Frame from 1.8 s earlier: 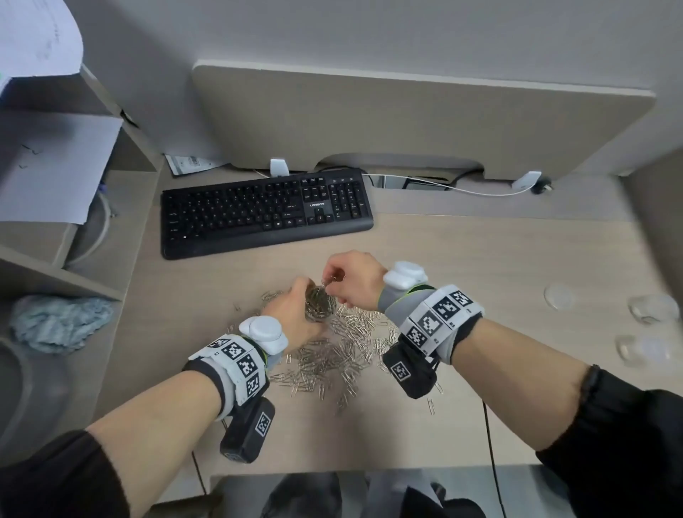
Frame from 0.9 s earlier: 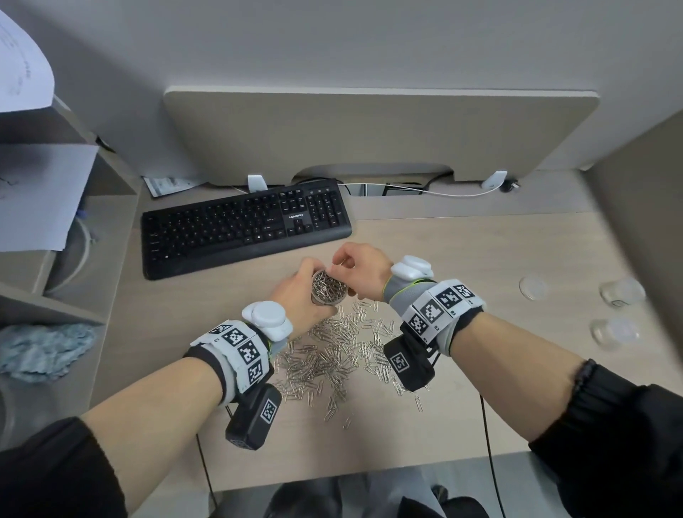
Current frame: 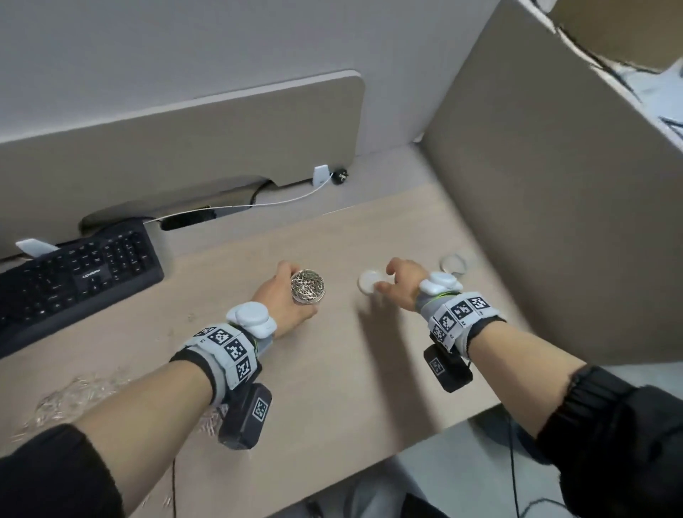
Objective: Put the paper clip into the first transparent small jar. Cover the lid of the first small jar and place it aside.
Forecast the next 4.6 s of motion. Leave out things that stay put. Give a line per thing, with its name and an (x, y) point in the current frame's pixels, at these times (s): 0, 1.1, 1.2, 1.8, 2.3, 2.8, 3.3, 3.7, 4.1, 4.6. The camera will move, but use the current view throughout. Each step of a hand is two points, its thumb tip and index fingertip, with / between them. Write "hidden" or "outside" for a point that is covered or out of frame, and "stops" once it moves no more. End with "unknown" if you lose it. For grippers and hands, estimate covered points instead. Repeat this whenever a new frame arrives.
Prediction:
small transparent jar: (307, 287) (313, 288) (312, 288) (273, 285) (318, 274) (364, 259) (384, 260) (376, 265) stops
round translucent jar lid: (371, 282) (329, 268) (320, 275) (280, 279) (325, 263) (371, 253) (389, 254) (377, 263) stops
small transparent jar: hidden hidden hidden hidden hidden hidden hidden (452, 292) (405, 270) (325, 272)
round translucent jar lid: hidden hidden hidden hidden hidden hidden hidden hidden (405, 267) (333, 261)
left hand: (318, 308)/(300, 273) (326, 306)/(310, 280) (322, 306)/(308, 279) (290, 307)/(277, 277) (327, 294)/(320, 266) (378, 280)/(365, 252) (385, 281)/(378, 256) (379, 283)/(368, 253) (366, 288)/(360, 244) (334, 301)/(318, 278)
right hand: (375, 284)/(389, 275) (325, 281)/(332, 253) (317, 290)/(323, 262) (280, 294)/(276, 260) (316, 265)/(335, 279) (366, 251)/(376, 242) (380, 258)/(398, 256) (432, 303)/(454, 276) (390, 270)/(409, 271) (319, 272)/(327, 260)

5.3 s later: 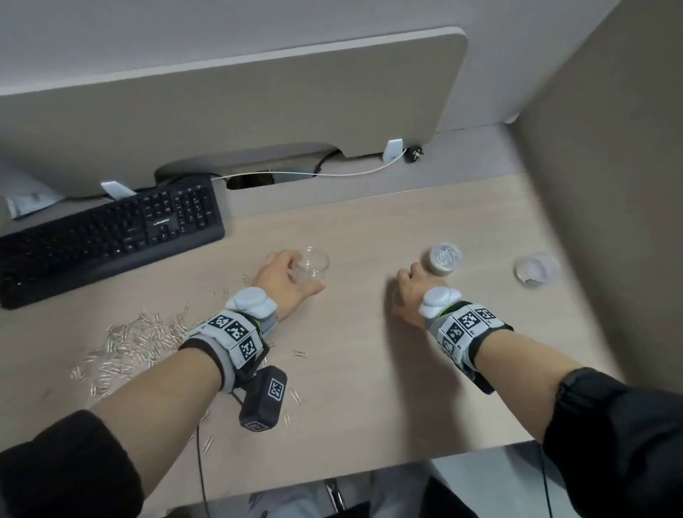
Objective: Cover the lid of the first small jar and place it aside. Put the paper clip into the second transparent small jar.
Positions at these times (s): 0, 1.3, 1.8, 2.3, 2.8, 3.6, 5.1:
small transparent jar: (311, 264) (162, 347) (144, 356) (141, 353) (165, 348) (181, 341) (109, 367)
silver paper clips: (133, 347) (133, 347) (133, 347) (165, 377) (184, 368) (193, 375) (147, 376)
left hand: (324, 284)/(304, 260) (173, 369)/(159, 336) (162, 376)/(146, 345) (157, 374)/(140, 339) (171, 368)/(162, 331) (191, 359)/(184, 319) (118, 388)/(114, 352)
right hand: (392, 305)/(406, 282) (239, 361)/(249, 375) (233, 357)/(252, 369) (245, 378)/(237, 344) (257, 347)/(250, 343) (174, 326)/(166, 328) (177, 387)/(177, 352)

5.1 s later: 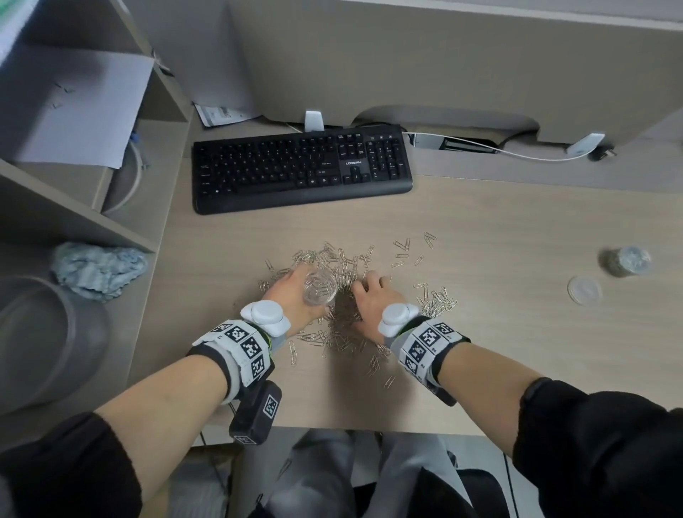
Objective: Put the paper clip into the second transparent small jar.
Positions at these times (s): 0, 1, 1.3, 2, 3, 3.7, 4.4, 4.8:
small transparent jar: (319, 287) (364, 286) (365, 287) (365, 286) (328, 297) (344, 293) (339, 291) (335, 294)
silver paper clips: (344, 304) (383, 324) (383, 324) (383, 324) (350, 311) (368, 324) stops
left hand: (328, 309)/(323, 275) (374, 311)/(359, 275) (381, 313)/(363, 274) (375, 312)/(369, 272) (333, 320)/(334, 285) (355, 314)/(338, 276) (350, 314)/(331, 273) (344, 317)/(333, 281)
right hand: (360, 322)/(360, 289) (381, 276)/(370, 270) (384, 275)/(363, 274) (443, 281)/(442, 285) (394, 313)/(380, 291) (361, 284)/(348, 280) (395, 276)/(388, 281) unknown

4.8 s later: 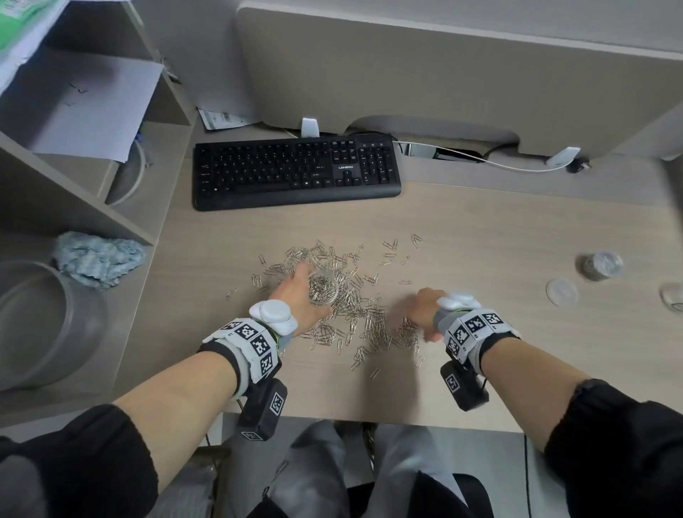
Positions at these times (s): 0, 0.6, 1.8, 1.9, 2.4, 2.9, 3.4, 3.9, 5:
small transparent jar: (322, 287) (326, 295) (311, 297) (309, 297) (300, 294) (299, 281) (337, 264) (348, 261) (314, 272)
silver paper clips: (350, 312) (353, 311) (335, 302) (332, 302) (326, 298) (332, 293) (361, 300) (361, 300) (349, 292)
left hand: (330, 309)/(321, 275) (334, 316)/(321, 279) (320, 318)/(307, 283) (320, 319)/(308, 283) (311, 314)/(300, 280) (308, 297)/(292, 268) (350, 284)/(329, 258) (362, 279)/(337, 249) (328, 288)/(301, 260)

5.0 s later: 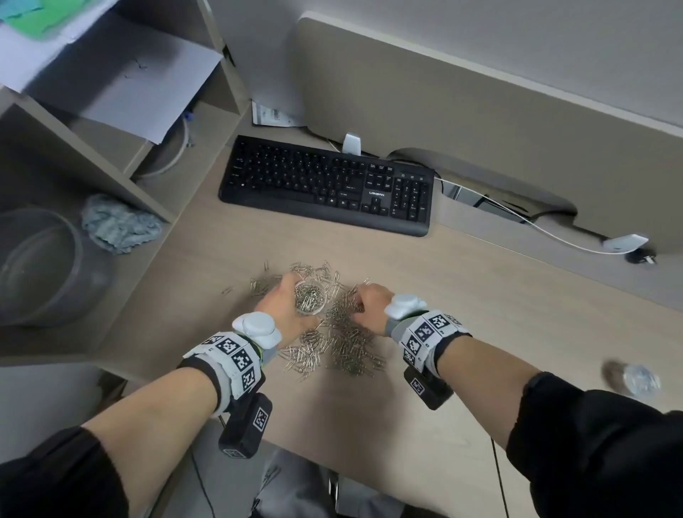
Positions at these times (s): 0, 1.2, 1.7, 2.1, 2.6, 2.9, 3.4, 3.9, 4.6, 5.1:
small transparent jar: (309, 297) (317, 310) (322, 306) (324, 303) (298, 307) (286, 310) (271, 310) (287, 307) (295, 304) (276, 303)
silver paper clips: (339, 326) (335, 340) (335, 340) (335, 340) (325, 326) (314, 325) (301, 320) (301, 333) stops
left hand: (318, 317)/(300, 280) (320, 334)/(313, 294) (329, 327)/(320, 291) (331, 326)/(318, 284) (303, 329)/(291, 290) (290, 334)/(282, 294) (273, 332)/(267, 294) (292, 330)/(284, 292) (302, 327)/(289, 288) (282, 322)/(268, 286)
right hand: (355, 316)/(363, 301) (347, 296)/(341, 294) (330, 294)/(317, 294) (346, 286)/(332, 288) (352, 334)/(376, 331) (327, 323)/(343, 309) (333, 324)/(319, 293) (335, 301)/(330, 295) (303, 291)/(288, 295) (300, 286)/(292, 282)

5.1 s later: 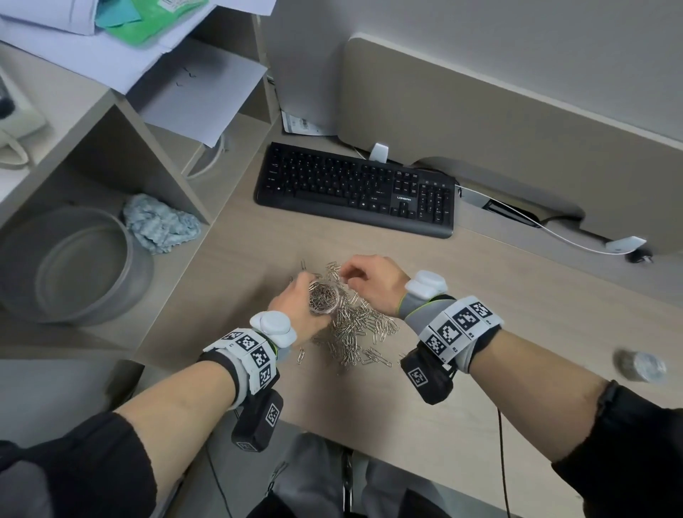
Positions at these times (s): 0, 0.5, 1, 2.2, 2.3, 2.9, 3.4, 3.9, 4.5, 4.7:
small transparent jar: (323, 298) (292, 306) (304, 304) (360, 292) (361, 291) (349, 286) (338, 283) (317, 291) (318, 304) (325, 303)
silver paper clips: (352, 323) (336, 308) (343, 315) (359, 336) (359, 336) (359, 336) (359, 336) (348, 320) (348, 325) (352, 325)
left hand: (331, 316)/(315, 282) (301, 324)/(287, 295) (309, 323)/(295, 291) (369, 315)/(355, 280) (369, 314)/(356, 279) (360, 308)/(352, 277) (346, 305)/(331, 269) (329, 314)/(316, 279) (323, 327)/(320, 293) (330, 326)/(327, 294)
right hand: (351, 281)/(341, 277) (334, 326)/(362, 288) (367, 313)/(351, 300) (369, 277)/(359, 275) (369, 276)/(358, 275) (365, 283)/(343, 283) (404, 273)/(399, 273) (376, 301)/(381, 305) (397, 322)/(395, 329) (400, 330)/(405, 340)

